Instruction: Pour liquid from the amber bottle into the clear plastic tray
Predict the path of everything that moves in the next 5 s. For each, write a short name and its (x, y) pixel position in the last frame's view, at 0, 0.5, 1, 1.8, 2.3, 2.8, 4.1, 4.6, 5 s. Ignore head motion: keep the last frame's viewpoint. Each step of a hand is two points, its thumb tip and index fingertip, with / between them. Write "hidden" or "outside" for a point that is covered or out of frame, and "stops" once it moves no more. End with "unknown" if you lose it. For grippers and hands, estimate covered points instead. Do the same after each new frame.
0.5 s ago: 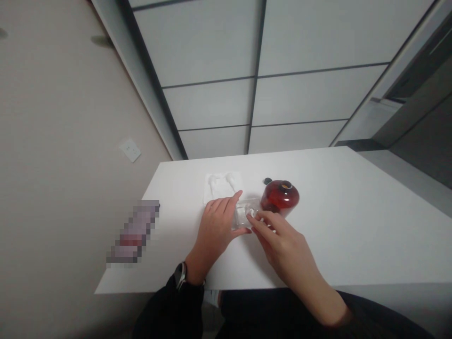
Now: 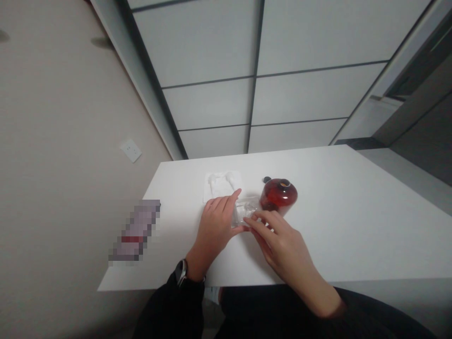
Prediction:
small clear plastic funnel: (213, 181) (213, 181) (213, 181) (211, 180) (207, 176) (204, 184) (223, 209) stops
left hand: (252, 223)/(241, 192) (250, 219)/(242, 191) (257, 234)/(237, 189) (217, 181)/(213, 174) (212, 176)/(211, 168) (210, 191)/(199, 179) (231, 219)/(210, 180) stops
right hand: (259, 229)/(246, 221) (246, 222)/(235, 213) (319, 230)/(312, 223) (291, 161)/(277, 169) (294, 165)/(278, 173) (294, 166)/(280, 174) (286, 167)/(276, 176) stops

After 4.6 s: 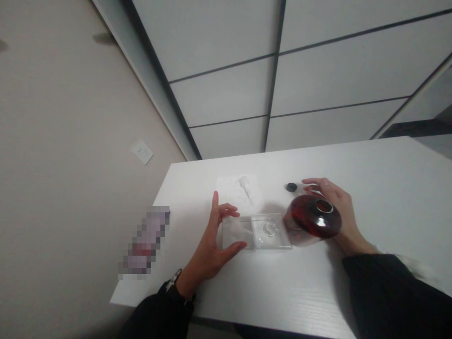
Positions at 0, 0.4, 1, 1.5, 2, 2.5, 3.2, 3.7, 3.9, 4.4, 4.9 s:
small clear plastic funnel: (244, 185) (244, 185) (244, 185) (244, 185) (244, 185) (244, 185) (244, 185) (240, 180) (244, 183) (269, 189) (267, 226)
left hand: (245, 242)/(217, 193) (245, 242)/(219, 194) (244, 236)/(224, 196) (240, 233)/(240, 217) (241, 232)/(238, 223) (240, 233)/(238, 224) (152, 232)/(145, 213) (244, 180)/(241, 176) (251, 184)/(246, 180) (271, 197)/(266, 177) (270, 235)/(269, 225)
right hand: (319, 177)/(304, 185) (318, 177)/(302, 185) (314, 180)/(299, 187) (311, 180)/(298, 187) (309, 181)/(297, 187) (309, 181)/(297, 188) (310, 182)/(298, 189) (313, 179)/(297, 187) stops

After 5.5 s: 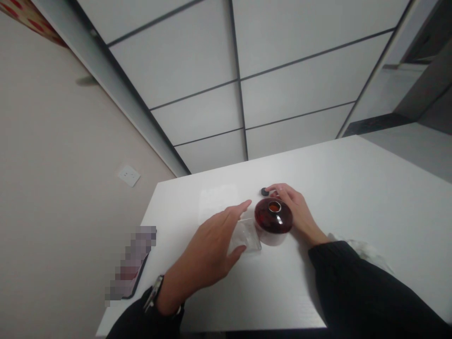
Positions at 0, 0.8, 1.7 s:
left hand: (241, 243)/(251, 204) (241, 241)/(242, 195) (240, 244)/(242, 198)
right hand: (276, 185)/(267, 193) (279, 188)/(272, 183) (268, 197)/(259, 188)

